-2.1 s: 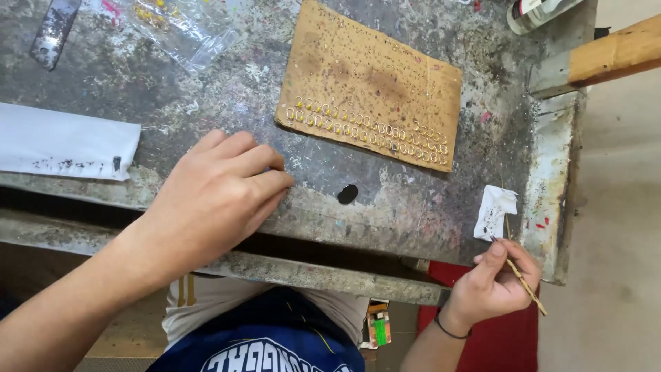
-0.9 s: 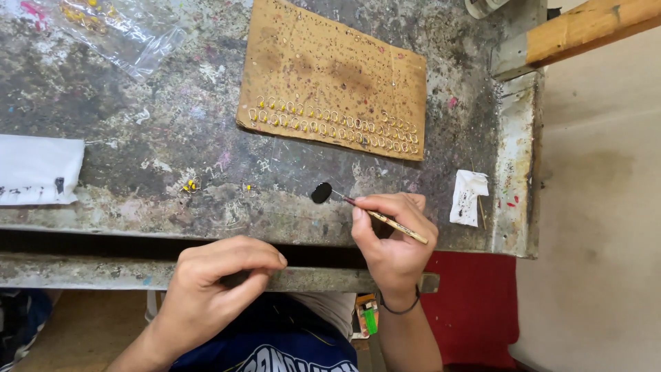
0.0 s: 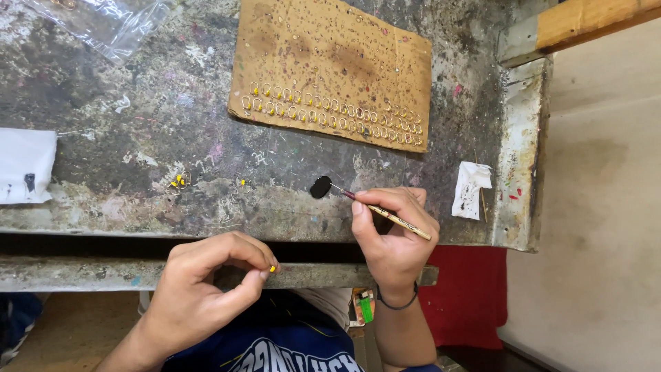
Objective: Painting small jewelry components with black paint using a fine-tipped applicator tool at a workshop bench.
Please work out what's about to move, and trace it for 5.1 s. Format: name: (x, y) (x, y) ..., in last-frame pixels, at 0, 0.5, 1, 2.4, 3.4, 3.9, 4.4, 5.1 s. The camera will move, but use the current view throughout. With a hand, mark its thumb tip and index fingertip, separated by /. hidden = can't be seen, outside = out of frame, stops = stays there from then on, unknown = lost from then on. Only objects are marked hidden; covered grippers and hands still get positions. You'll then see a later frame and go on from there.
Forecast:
fine-tipped paint applicator with patterned wooden handle: (383, 212) (407, 271) (329, 293) (331, 284) (330, 285) (330, 284) (331, 285) (376, 218)
small metal earring with yellow bead: (273, 269) (267, 267) (268, 266) (275, 259) (274, 260) (275, 260) stops
right hand: (357, 200)/(360, 200) (378, 253)/(385, 254) (293, 283)/(309, 281) (297, 274)/(314, 274) (295, 276)/(310, 274) (296, 275)/(313, 275) (301, 275)/(316, 273) (351, 199)/(353, 200)

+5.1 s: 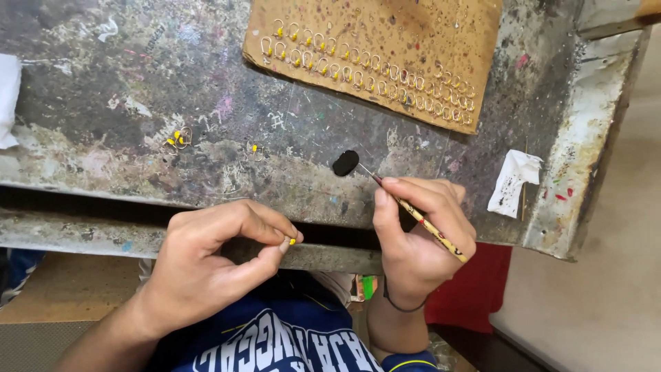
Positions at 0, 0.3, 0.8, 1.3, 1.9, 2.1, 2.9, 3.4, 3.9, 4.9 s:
fine-tipped paint applicator with patterned wooden handle: (412, 211) (410, 207) (384, 288) (353, 278) (353, 276) (352, 277) (349, 278) (350, 277) (350, 278) (364, 288)
right hand: (384, 184)/(387, 186) (382, 179)/(383, 181) (359, 272)/(364, 264) (316, 258)/(337, 262) (313, 256)/(333, 259) (312, 257)/(332, 260) (310, 257)/(331, 261) (311, 257)/(330, 261) (312, 257)/(330, 260) (332, 269)/(352, 268)

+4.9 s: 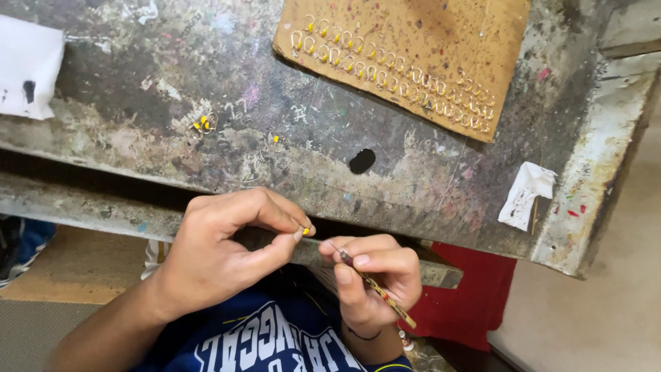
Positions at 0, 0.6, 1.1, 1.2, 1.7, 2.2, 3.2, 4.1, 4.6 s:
fine-tipped paint applicator with patterned wooden handle: (374, 285) (429, 212) (436, 292) (385, 289) (364, 273) (363, 273) (364, 277) (428, 210) (444, 255)
right hand: (343, 264)/(363, 265) (398, 181)/(401, 181) (406, 265)/(421, 261) (357, 274)/(369, 268) (325, 253)/(343, 256) (323, 251)/(341, 255) (332, 259)/(348, 259) (398, 179)/(400, 179) (412, 218)/(424, 220)

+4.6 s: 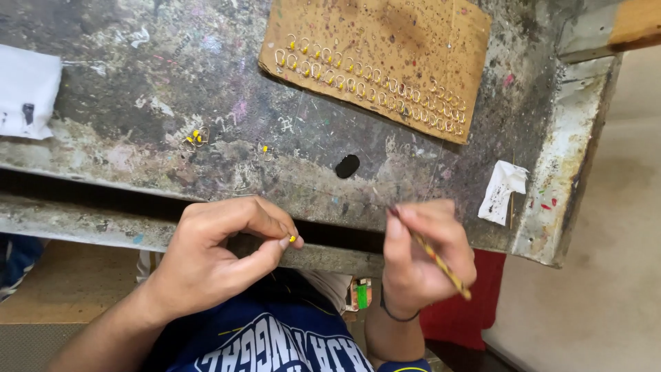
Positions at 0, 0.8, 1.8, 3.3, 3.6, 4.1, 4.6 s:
fine-tipped paint applicator with patterned wooden handle: (426, 247) (351, 270) stops
right hand: (395, 216)/(405, 216) (314, 254)/(331, 257) stops

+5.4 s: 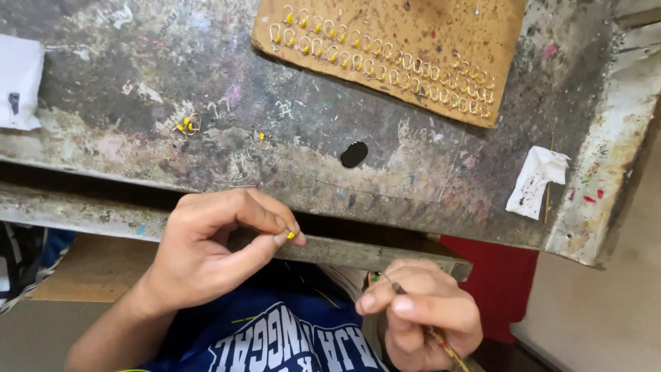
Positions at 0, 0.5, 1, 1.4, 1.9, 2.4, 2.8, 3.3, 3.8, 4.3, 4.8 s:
fine-tipped paint applicator with patterned wooden handle: (432, 331) (493, 307) (531, 292) (553, 283) (537, 248) (562, 329) (435, 334) (449, 328) (464, 321) (443, 243) (427, 207)
small metal earring with yellow bead: (290, 236) (308, 235) (301, 243) (311, 242) (453, 57) (451, 60) (449, 62) stops
left hand: (287, 232)/(283, 239) (301, 231)/(294, 238) (294, 238)/(289, 245) (296, 243)/(299, 244) (430, 44)/(436, 49) (415, 42)/(416, 59) (406, 27)/(410, 44) (423, 102)/(375, 113) (237, 142)/(260, 144) (283, 245)/(285, 221) (298, 246)/(300, 240)

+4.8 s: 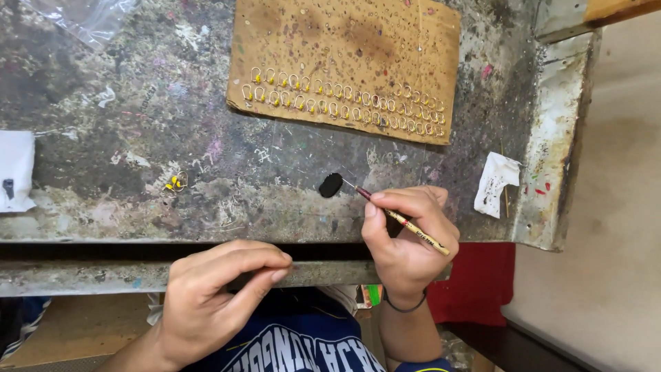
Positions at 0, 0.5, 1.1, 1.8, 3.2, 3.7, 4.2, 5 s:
fine-tipped paint applicator with patterned wooden handle: (398, 217) (397, 215) (419, 275) (350, 283) (349, 281) (348, 281) (348, 283) (399, 215)
left hand: (285, 270)/(287, 264) (285, 270)/(287, 269) (277, 262)/(280, 264) (286, 255)/(279, 262) (285, 253)/(278, 259) (286, 255)/(278, 260) (284, 255)/(277, 260) (280, 258)/(277, 264)
right hand: (372, 200)/(377, 202) (371, 198)/(376, 199) (391, 255)/(401, 251) (317, 274)/(334, 273) (315, 271)/(332, 268) (314, 271)/(331, 270) (316, 271)/(332, 270) (369, 194)/(370, 195)

